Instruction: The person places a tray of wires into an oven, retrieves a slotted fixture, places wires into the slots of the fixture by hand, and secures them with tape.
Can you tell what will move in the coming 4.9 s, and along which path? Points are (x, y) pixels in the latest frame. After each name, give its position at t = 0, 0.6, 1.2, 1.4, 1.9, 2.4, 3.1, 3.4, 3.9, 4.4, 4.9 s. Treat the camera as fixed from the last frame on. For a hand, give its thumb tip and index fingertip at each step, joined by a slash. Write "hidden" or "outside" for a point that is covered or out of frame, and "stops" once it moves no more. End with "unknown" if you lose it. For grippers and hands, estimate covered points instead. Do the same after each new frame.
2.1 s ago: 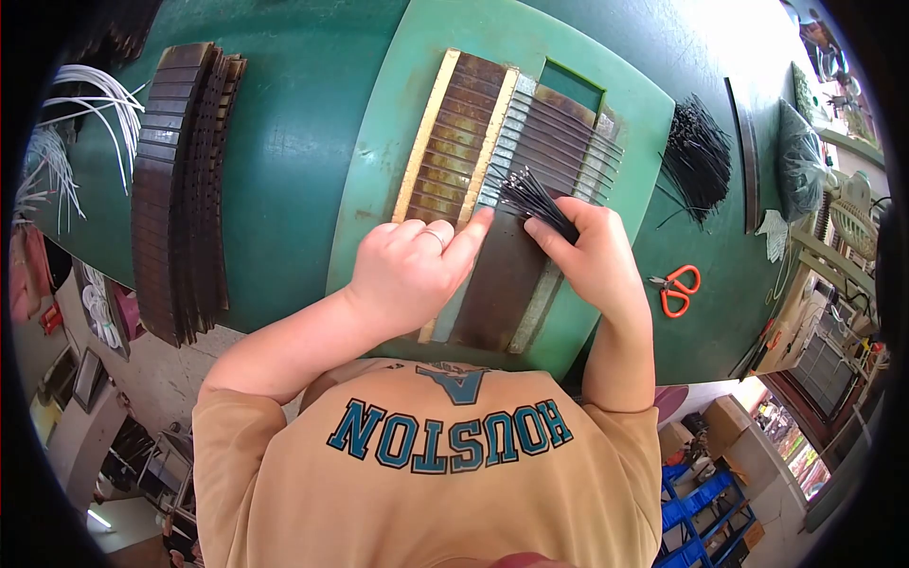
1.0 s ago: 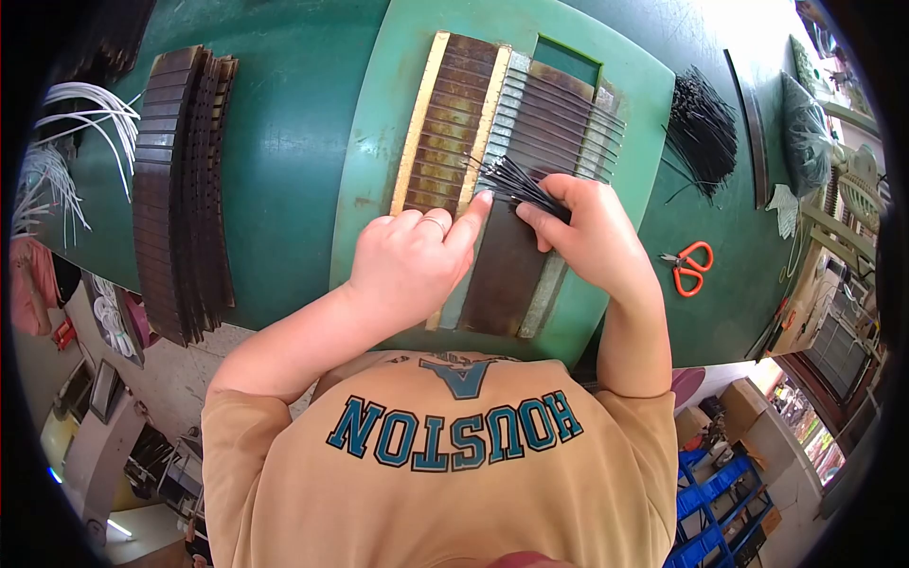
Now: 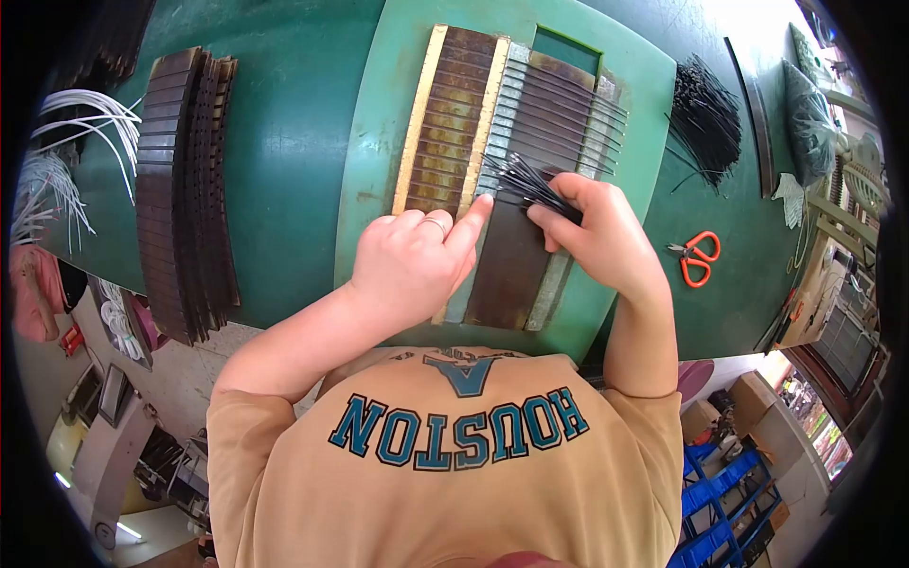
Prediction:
bundle of short black wires: (540, 190) (538, 230) (554, 201) (552, 201) (580, 207) (534, 206) (631, 252) (551, 263) (561, 239) (546, 226) (547, 223)
left hand: (458, 239)/(484, 205) (492, 245)/(495, 251) (454, 243)/(457, 231) (456, 242)/(468, 224) (460, 247)/(476, 224) (453, 258)/(477, 231) (468, 263)/(485, 230) (501, 288)/(508, 278) (447, 266)/(449, 253) (452, 268)/(477, 238) (453, 267)/(479, 231)
right hand: (551, 218)/(557, 221) (532, 261)/(535, 262) (545, 225)/(558, 237) (543, 222)/(555, 234) (574, 237)/(580, 240) (528, 234)/(538, 231) (623, 256)/(614, 264) (538, 285)/(539, 279) (547, 262)/(563, 259) (538, 246)/(553, 243) (540, 241)/(553, 240)

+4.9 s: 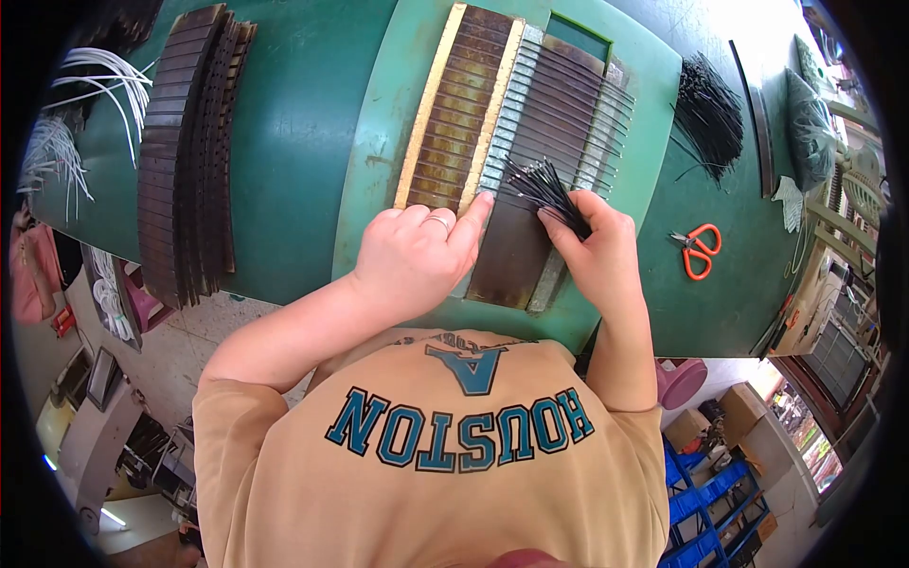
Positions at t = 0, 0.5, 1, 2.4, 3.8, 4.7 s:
bundle of short black wires: (555, 199) (550, 212) (525, 203) (547, 219) (565, 278) (552, 243)
left hand: (459, 237)/(488, 199) (457, 243)/(477, 212) (455, 245)/(481, 214) (460, 248)/(477, 230) (489, 284)/(494, 261) (452, 270)/(464, 256)
right hand: (547, 216)/(561, 216) (544, 229)/(550, 229) (526, 223)/(535, 217) (545, 236)/(558, 240) (566, 288)/(560, 282) (540, 261)/(551, 258)

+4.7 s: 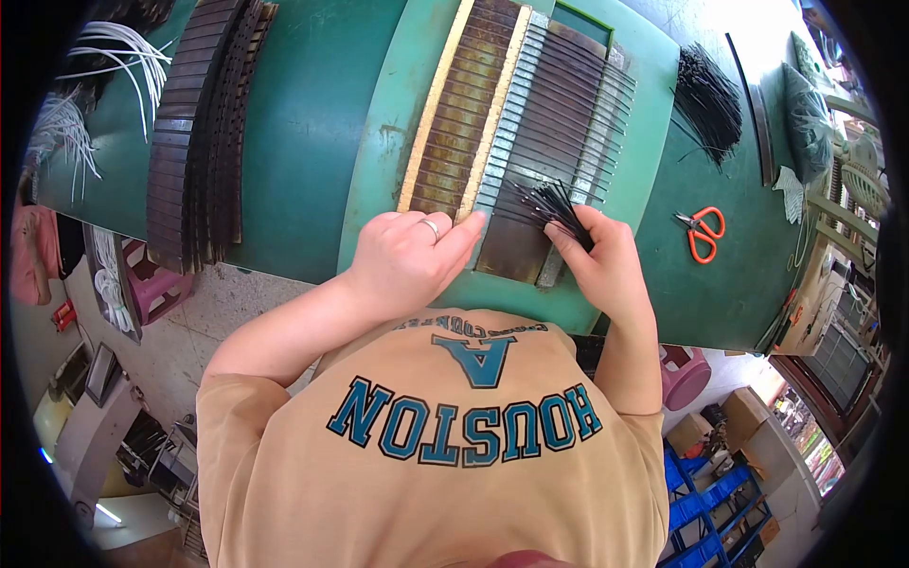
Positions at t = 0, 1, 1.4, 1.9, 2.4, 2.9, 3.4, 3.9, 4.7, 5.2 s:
bundle of short black wires: (561, 214) (540, 215) (623, 231) (520, 223) (629, 247) (522, 231) (617, 242) (553, 254) (635, 248) (534, 282)
left hand: (462, 238)/(475, 221) (456, 248)/(474, 229) (461, 246)/(480, 222) (450, 256)/(471, 238) (455, 254)/(475, 233) (449, 266)/(468, 250) (450, 265)/(477, 240) (450, 275)/(467, 258) (445, 270)/(469, 247) (478, 290)/(478, 283)
right hand: (549, 231)/(560, 230) (531, 234)/(541, 228) (595, 244)/(596, 239) (515, 243)/(521, 246) (594, 258)/(600, 264) (513, 252)/(530, 257) (588, 259)/(591, 259) (540, 273)/(545, 273) (602, 264)/(603, 259) (524, 297)/(527, 294)

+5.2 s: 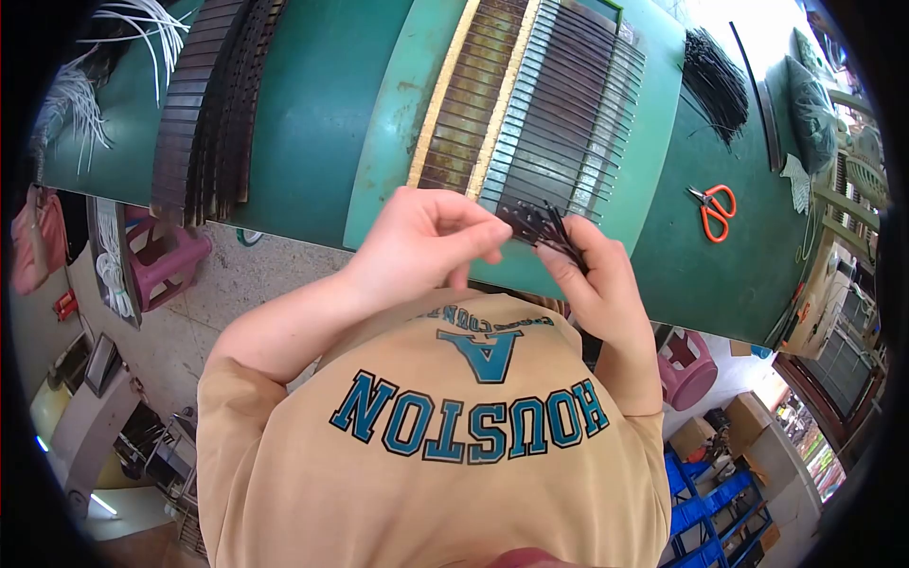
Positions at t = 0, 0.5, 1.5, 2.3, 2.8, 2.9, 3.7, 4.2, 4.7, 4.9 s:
bundle of short black wires: (554, 236) (565, 218) hidden hidden hidden hidden hidden hidden hidden hidden
roll of green tape: (249, 234) (249, 234) (249, 234) (270, 318) (374, 250) (391, 233) (508, 294) (497, 288) (501, 293) (501, 295)
left hand: (497, 239)/(496, 236) (454, 231)/(467, 219) (226, 261)/(224, 246) (262, 301)/(288, 309) (398, 288)/(422, 298) (418, 275)/(448, 267) (491, 376)/(550, 332) (488, 375)/(546, 332) (493, 387)/(551, 340) (494, 389)/(549, 342)
right hand: (544, 251)/(547, 250) (551, 231)/(565, 238) (558, 286)/(548, 249) (402, 347)/(376, 340) (423, 272)/(426, 251) (461, 217)/(466, 201) (568, 2)/outside (584, 31)/(563, 9) (582, 50)/(558, 28) (577, 62)/(553, 36)

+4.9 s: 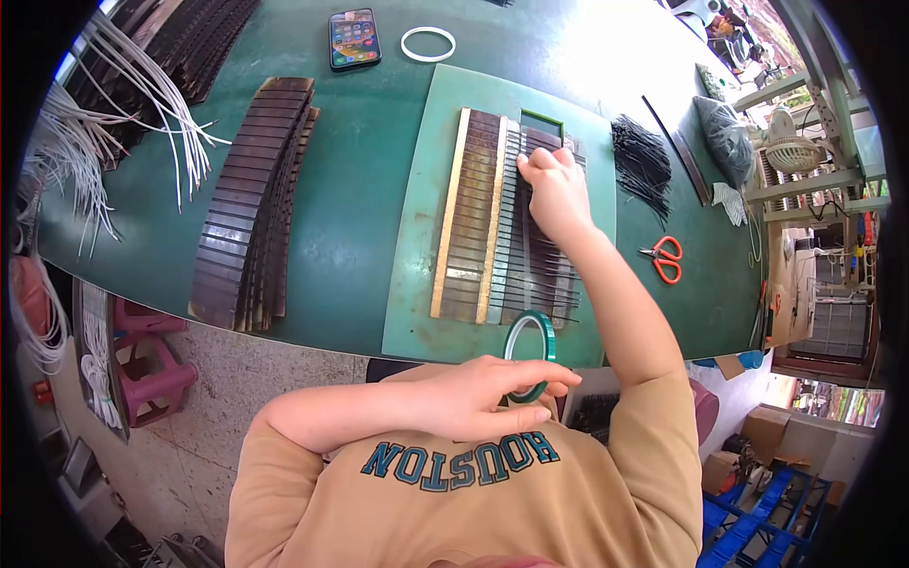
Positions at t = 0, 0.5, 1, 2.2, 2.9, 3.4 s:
roll of green tape: (530, 355) (530, 353) (531, 352) (520, 397) (520, 392) (519, 384)
left hand: (545, 420)/(572, 378) (545, 415)/(569, 379) (546, 413)/(569, 381) (518, 468)/(548, 445) (521, 454)/(553, 433) (528, 421)/(554, 401)
right hand: (538, 179)/(518, 161) (536, 202)/(518, 180) (539, 218)/(520, 194) (529, 277)/(516, 248) (523, 311)/(514, 281) (512, 333)/(506, 309)

